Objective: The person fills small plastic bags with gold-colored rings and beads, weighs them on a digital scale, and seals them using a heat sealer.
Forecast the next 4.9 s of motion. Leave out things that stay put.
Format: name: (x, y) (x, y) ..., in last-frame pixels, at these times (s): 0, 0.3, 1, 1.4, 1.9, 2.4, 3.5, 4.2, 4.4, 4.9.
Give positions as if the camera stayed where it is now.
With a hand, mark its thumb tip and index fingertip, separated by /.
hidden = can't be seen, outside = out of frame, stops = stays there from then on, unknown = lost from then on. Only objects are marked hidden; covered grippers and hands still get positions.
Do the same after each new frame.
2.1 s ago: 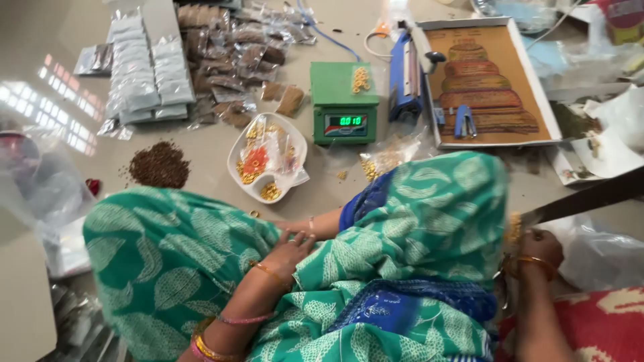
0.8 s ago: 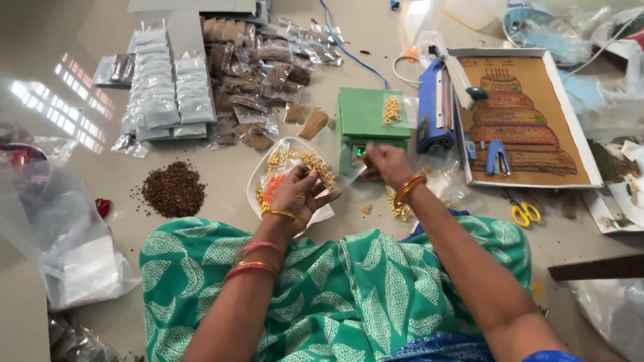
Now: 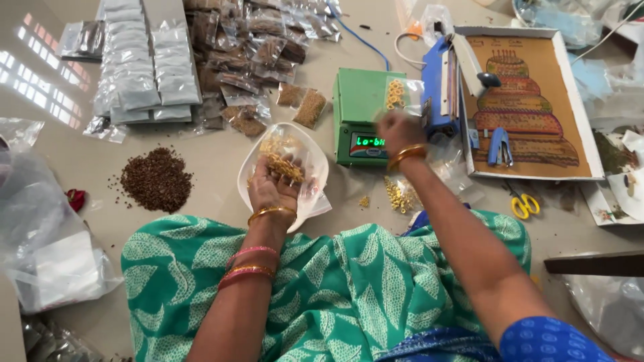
clear bag of gold pins: (283, 167) (259, 162) (220, 153) (227, 153) (245, 159) (248, 159) (249, 165) (277, 170) (310, 184) (363, 183)
tiny bag with a few gold bits: (363, 202) (361, 199) (355, 192) hidden hidden hidden hidden hidden hidden hidden
small bag of gold rings: (396, 95) (396, 95) (396, 95) (396, 95) (396, 95) (386, 91) (388, 191) (400, 190) stops
left hand: (261, 157)/(279, 153) (231, 157)/(250, 149) (184, 154)/(208, 137) (190, 155)/(216, 138) (209, 161)/(238, 149) (210, 158)/(240, 146) (211, 158)/(239, 151) (253, 159)/(272, 159) (309, 179)/(311, 170) (329, 206)/(333, 200)
right hand: (377, 114)/(387, 122) (352, 192)/(366, 166) (368, 180)/(368, 177) (337, 149)/(337, 146) (417, 87)/(424, 102) (404, 90)/(409, 92) (414, 158)/(420, 166) (402, 155)/(404, 165) (373, 166)/(363, 177) (367, 170)/(368, 169)

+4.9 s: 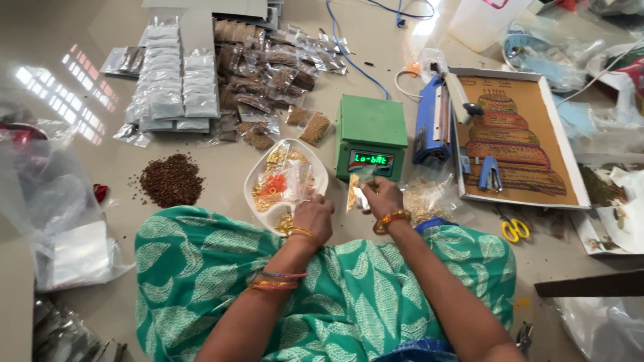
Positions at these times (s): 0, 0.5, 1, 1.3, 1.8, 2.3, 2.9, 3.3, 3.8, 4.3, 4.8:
clear bag of gold pins: (355, 192) (320, 174) (279, 161) (227, 154) stops
white divided bowl of jewelry parts: (286, 185) (290, 181) (253, 174) (204, 170) (204, 170) (204, 170) (204, 170) (204, 170) (204, 170) (197, 169) (197, 165)
green digital scale: (370, 139) (370, 139) (370, 139) (370, 139) (370, 139) (370, 139) (370, 139) (370, 139) (370, 139) (369, 138) (362, 104)
left hand: (325, 216)/(329, 210) (331, 218)/(331, 218) (296, 204)/(295, 180) (280, 203)/(279, 192) (342, 273)/(348, 269) (340, 271)/(343, 268) (309, 196)/(305, 198) (275, 184)/(276, 186) (181, 139)/(194, 137) (212, 133)/(218, 135) (234, 132)/(233, 136)
right hand: (361, 184)/(362, 184) (328, 161)/(332, 161) (379, 222)/(383, 217) (364, 227)/(369, 220) (287, 263)/(266, 259) (312, 212)/(311, 193) (322, 202)/(324, 198) (397, 234)/(400, 221) (392, 194)/(379, 197) (368, 173)/(362, 170) (364, 141)/(361, 138)

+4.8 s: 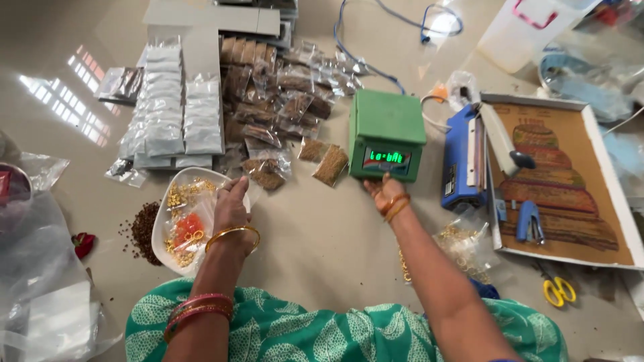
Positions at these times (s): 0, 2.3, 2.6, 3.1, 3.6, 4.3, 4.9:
white divided bowl of jewelry parts: (198, 221) (192, 235) stops
blue heat sealer: (467, 159) (467, 159) (467, 159) (467, 159) (467, 159) (456, 158) (433, 160)
left hand: (242, 179)/(241, 181) (181, 300)/(181, 237) (204, 280)/(199, 246) (112, 302)/(95, 209) (152, 304)/(118, 168) (349, 224)/(334, 200) (359, 227)/(348, 211)

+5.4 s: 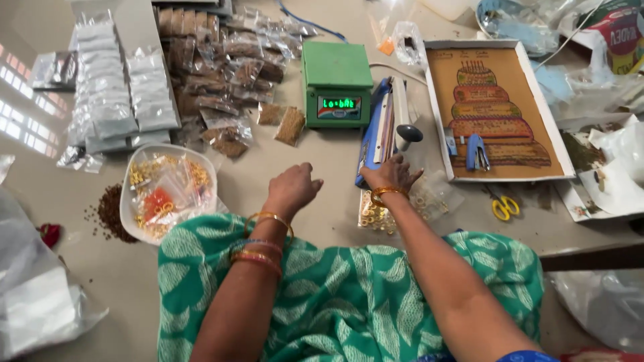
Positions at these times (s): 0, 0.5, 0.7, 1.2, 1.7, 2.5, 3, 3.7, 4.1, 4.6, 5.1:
small bag of gold rings: (372, 214) (372, 214) (372, 214) (363, 213) (372, 215) (389, 217) (399, 219) (376, 166) (376, 162) (378, 159) (371, 157)
blue heat sealer: (382, 131) (384, 146) (384, 146) (384, 146) (383, 149) (384, 147) (384, 147) (384, 147) (384, 147) (384, 147) (378, 150)
left hand: (321, 182)/(309, 171) (321, 197)/(310, 191) (353, 227)/(340, 202) (366, 234)/(366, 228) (368, 205)/(362, 200) (375, 198)/(383, 191) (391, 214)/(391, 215) (378, 163)/(368, 165) (380, 156)/(375, 160) (378, 156)/(373, 161) (368, 151)/(365, 156)
right hand: (363, 171)/(401, 158) (466, 139)/(422, 138) (584, 162)/(456, 133) (436, 145)/(427, 139) (384, 157)/(390, 148) (407, 204)/(400, 199) (412, 213)/(407, 213) (394, 167)/(394, 169) (393, 159)/(397, 160) (427, 137)/(423, 128) (380, 168)/(392, 138)

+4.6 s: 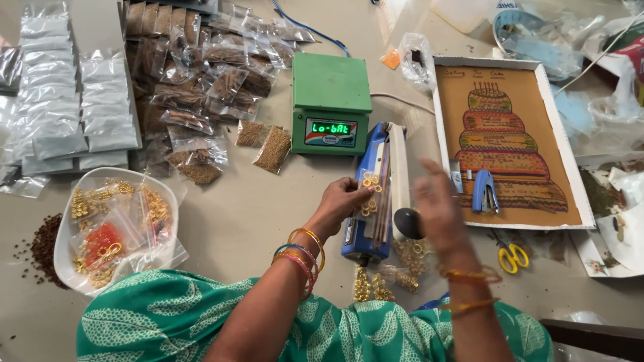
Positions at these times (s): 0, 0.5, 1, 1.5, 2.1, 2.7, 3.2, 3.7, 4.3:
small bag of gold rings: (370, 194) (363, 190) (365, 193) (365, 193) (361, 199) (364, 191) (310, 195) (294, 201) (294, 201)
left hand: (371, 188)/(366, 193) (360, 182)/(357, 186) (335, 196)/(339, 201) (333, 218)/(336, 221) (345, 203)/(347, 207) (369, 204)/(362, 202) (314, 205)/(309, 208) (288, 197)/(244, 189) (389, 240)/(382, 206)
right hand: (429, 178)/(424, 163) (372, 204)/(388, 170) (366, 206)/(389, 172) (424, 181)/(414, 179) (376, 187)/(379, 186) (410, 221)/(411, 216) (395, 186)/(397, 164) (400, 178)/(401, 172) (489, 238)/(497, 235)

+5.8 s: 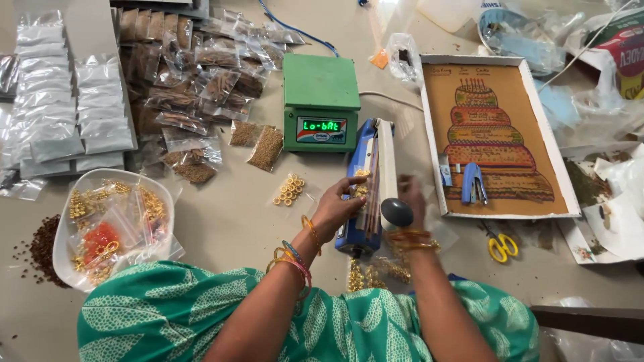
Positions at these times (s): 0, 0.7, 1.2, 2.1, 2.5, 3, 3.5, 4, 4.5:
blue heat sealer: (367, 187) (370, 181) (370, 188) (372, 184) (372, 184) (372, 184) (375, 177) (359, 193) (338, 223)
small bag of gold beads: (361, 184) (362, 180) (364, 187) (364, 187) (366, 182) (365, 181) (263, 178) (245, 184) (245, 184)
left hand: (366, 198)/(366, 179) (363, 195)/(348, 171) (342, 210)/(336, 201) (340, 210)/(337, 202) (354, 200)/(354, 197) (368, 196)/(364, 196) (292, 186)/(272, 194) (305, 198)/(286, 191) (307, 199)/(287, 194)
right hand: (395, 180)/(396, 180) (361, 193)/(381, 161) (373, 188)/(395, 164) (366, 227)/(376, 200) (371, 192)/(379, 169) (396, 182)/(390, 178) (345, 212)/(376, 199) (331, 234)/(365, 202) (319, 282)/(355, 249)

